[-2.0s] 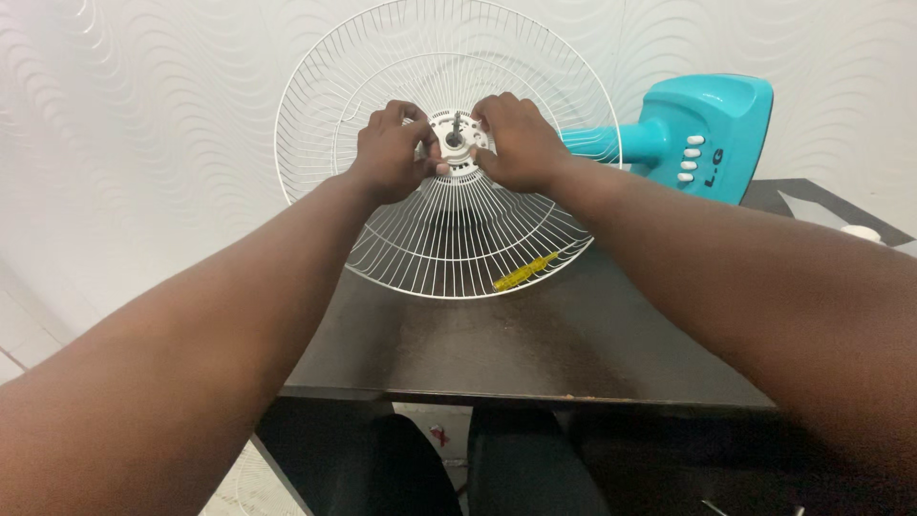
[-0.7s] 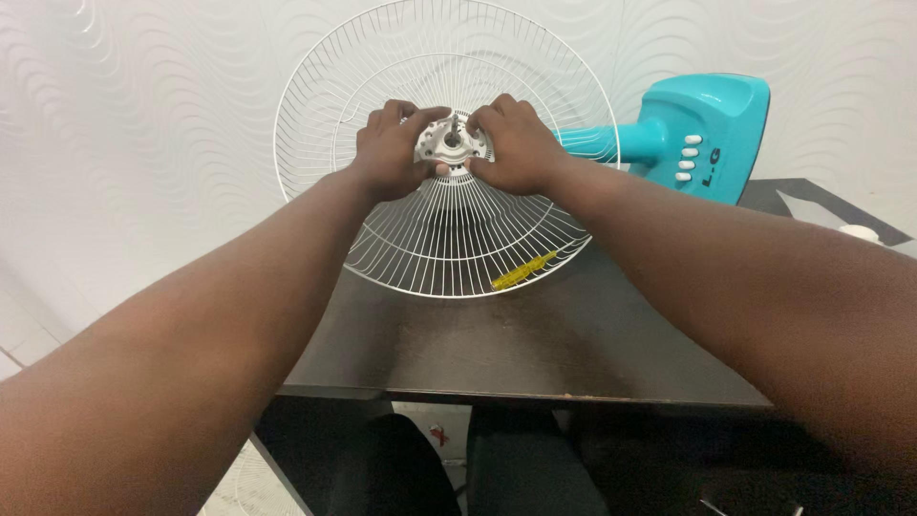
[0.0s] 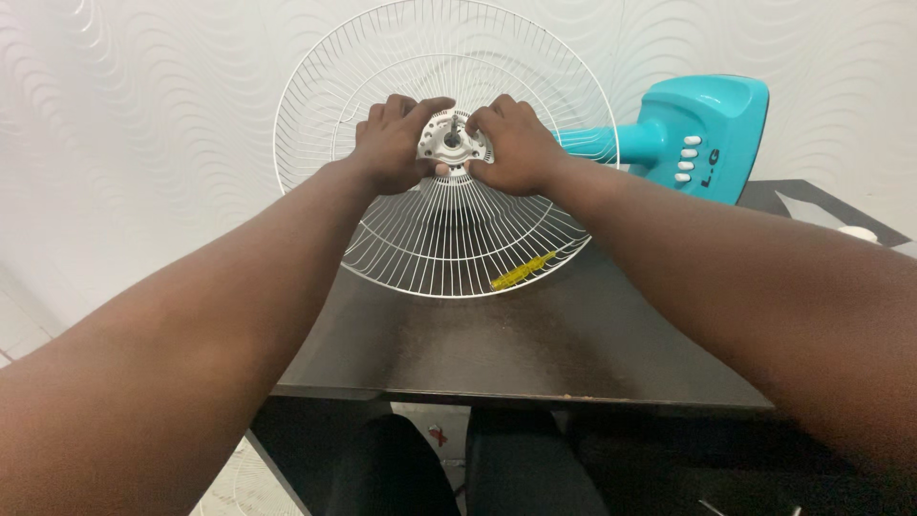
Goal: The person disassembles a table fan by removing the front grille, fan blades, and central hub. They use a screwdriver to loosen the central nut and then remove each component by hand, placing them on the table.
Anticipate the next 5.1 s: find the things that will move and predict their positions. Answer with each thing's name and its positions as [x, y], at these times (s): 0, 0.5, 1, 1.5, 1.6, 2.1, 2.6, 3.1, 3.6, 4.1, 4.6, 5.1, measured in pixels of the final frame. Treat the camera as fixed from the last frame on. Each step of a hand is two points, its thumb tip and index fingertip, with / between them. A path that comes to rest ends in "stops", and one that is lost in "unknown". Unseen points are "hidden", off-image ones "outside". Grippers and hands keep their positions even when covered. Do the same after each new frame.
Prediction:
left hand: [449, 177]/[449, 115] [447, 175]/[434, 140] [448, 175]/[434, 144] [447, 175]/[432, 142] [446, 174]/[439, 122] [446, 173]/[431, 144] [446, 174]/[429, 135] [447, 175]/[449, 120] [445, 173]/[429, 151] [447, 175]/[442, 122] [447, 177]/[433, 145] [448, 177]/[431, 129]

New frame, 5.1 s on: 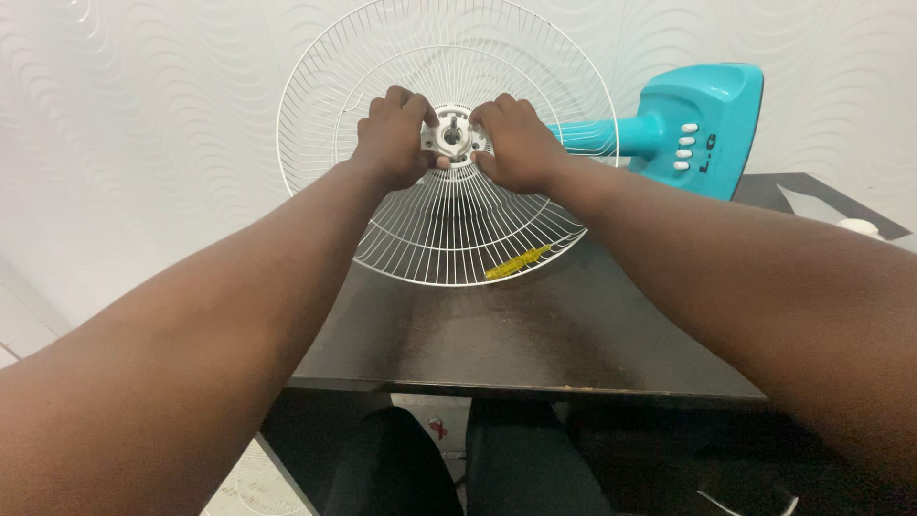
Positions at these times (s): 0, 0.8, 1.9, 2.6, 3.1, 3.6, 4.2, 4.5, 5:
white plastic lock nut: [453, 138] [453, 133] [451, 172] [454, 181] [448, 172] [466, 171] [493, 159] [549, 142] [646, 161]
white wire fan grille: [453, 139] [453, 137] [446, 177] [445, 190] stops
teal fan body with white motor: [603, 136] [602, 137] [589, 147] [766, 158] stops
left hand: [446, 169]/[429, 120] [466, 150]/[423, 116] [455, 181]/[434, 176] [456, 193]/[437, 188] [439, 192]/[438, 173] [454, 195]/[460, 179] [487, 178]/[485, 162] [543, 161]/[537, 132] [637, 178]/[625, 148]
right hand: [477, 162]/[476, 121] [474, 163]/[474, 122] [465, 191]/[465, 165] [466, 204]/[466, 178] [466, 206]/[467, 174] [481, 193]/[478, 156] [504, 179]/[505, 144] [558, 160]/[565, 126] [662, 173]/[671, 156]

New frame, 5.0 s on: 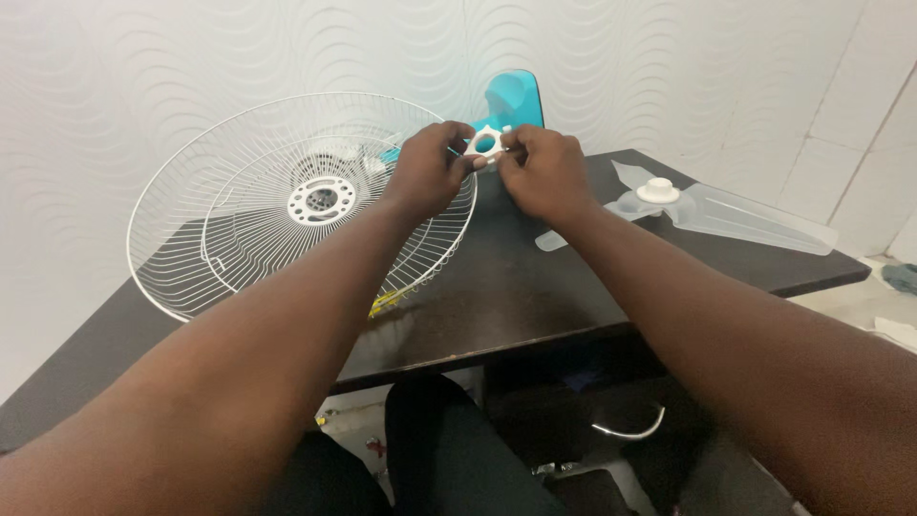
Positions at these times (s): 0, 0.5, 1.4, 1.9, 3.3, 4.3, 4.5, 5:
white plastic lock nut: [486, 145] [535, 147] [630, 184] [648, 194] hidden [597, 210] stops
left hand: [482, 161]/[468, 135] [534, 160]/[518, 140] [621, 205]/[603, 177] [633, 221]/[625, 195] [510, 154]/[502, 139] [188, 198]/[172, 175] [190, 224]/[137, 195] [171, 235]/[136, 229]
right hand: [499, 154]/[504, 137] [558, 158]/[559, 157] [656, 189]/[655, 191] [670, 201]/[674, 204] [526, 146]/[533, 153] [447, 170]/[456, 170] [451, 174]/[473, 157] [456, 185]/[451, 180]

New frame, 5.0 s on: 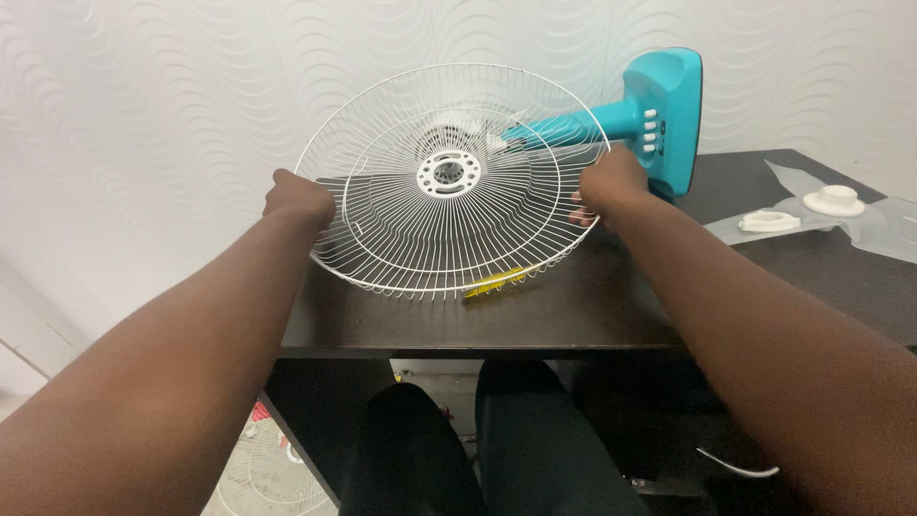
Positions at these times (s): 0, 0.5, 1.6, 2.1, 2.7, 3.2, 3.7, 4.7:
white wire fan grille: [449, 175] [460, 154] [532, 162] [588, 174] [717, 189] [899, 198] outside outside
teal fan body with white motor: [569, 128] [569, 128] [569, 128] [569, 128] [569, 128] [569, 128] [569, 128] [659, 127]
yellow screwdriver: [499, 281] [526, 267] [626, 301] [756, 335] outside outside outside outside
left hand: [316, 198]/[288, 190] [306, 147]/[316, 170] [375, 149]/[388, 193] [416, 154]/[422, 206] [514, 178]/[504, 219] [645, 173]/[640, 209] [665, 118]/[677, 186] [690, 133]/[689, 75]
right hand: [590, 176]/[584, 170] [618, 147]/[613, 146] [729, 131]/[724, 138] [835, 136]/[830, 159] outside outside outside outside

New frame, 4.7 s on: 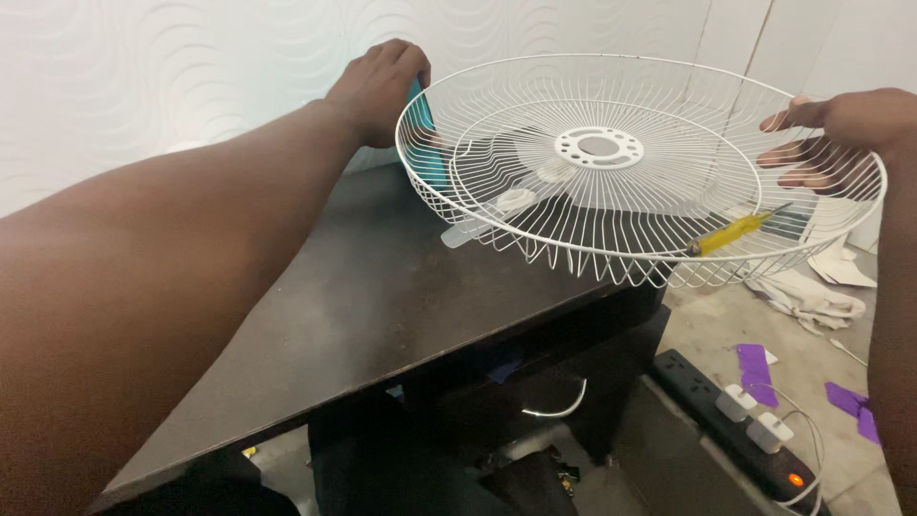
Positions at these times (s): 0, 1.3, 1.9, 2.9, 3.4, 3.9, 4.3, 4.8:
white wire fan grille: [599, 148] [560, 162] [570, 189] [566, 200] [515, 210] stops
teal fan body with white motor: [423, 129] [299, 150] [249, 166] stops
yellow screwdriver: [736, 231] [650, 229] [610, 244] [570, 209] [516, 136] [357, 114] [269, 194] [252, 259]
left hand: [436, 135]/[422, 79] [351, 102]/[367, 63] [596, 226]/[555, 225] [555, 215]/[533, 225] [496, 159]/[482, 162] [352, 140]/[349, 149] [258, 222]/[248, 229] [126, 226]/[122, 245]
right hand: [792, 103]/[771, 128] [746, 127]/[734, 139] [715, 157]/[717, 165] [727, 153]/[756, 174] [694, 118]/[729, 125] unknown

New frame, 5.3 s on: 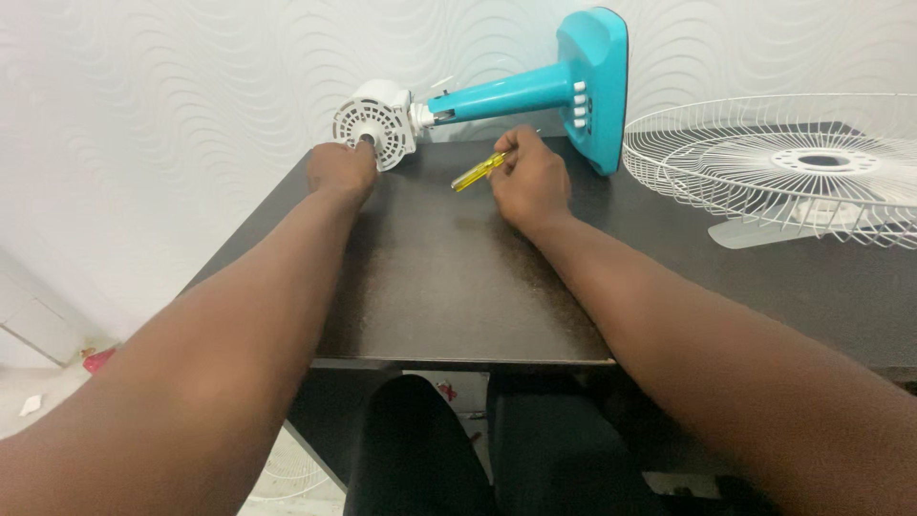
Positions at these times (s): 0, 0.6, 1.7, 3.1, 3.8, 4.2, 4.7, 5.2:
teal fan body with white motor: [499, 97] [487, 107] [484, 109] [475, 114] stops
yellow screwdriver: [487, 166] [508, 141] [549, 131] [469, 166] [415, 171] stops
left hand: [368, 141]/[363, 165] [349, 153]/[337, 176] [358, 158]/[352, 180] [318, 153]/[304, 171] [330, 163]/[311, 181] [327, 165]/[312, 182] [323, 165]/[308, 180] [320, 160]/[309, 176]
right hand: [493, 170]/[503, 147] [518, 148]/[526, 125] [536, 126]/[552, 105] [440, 155]/[445, 159] [392, 168]/[409, 160] stops

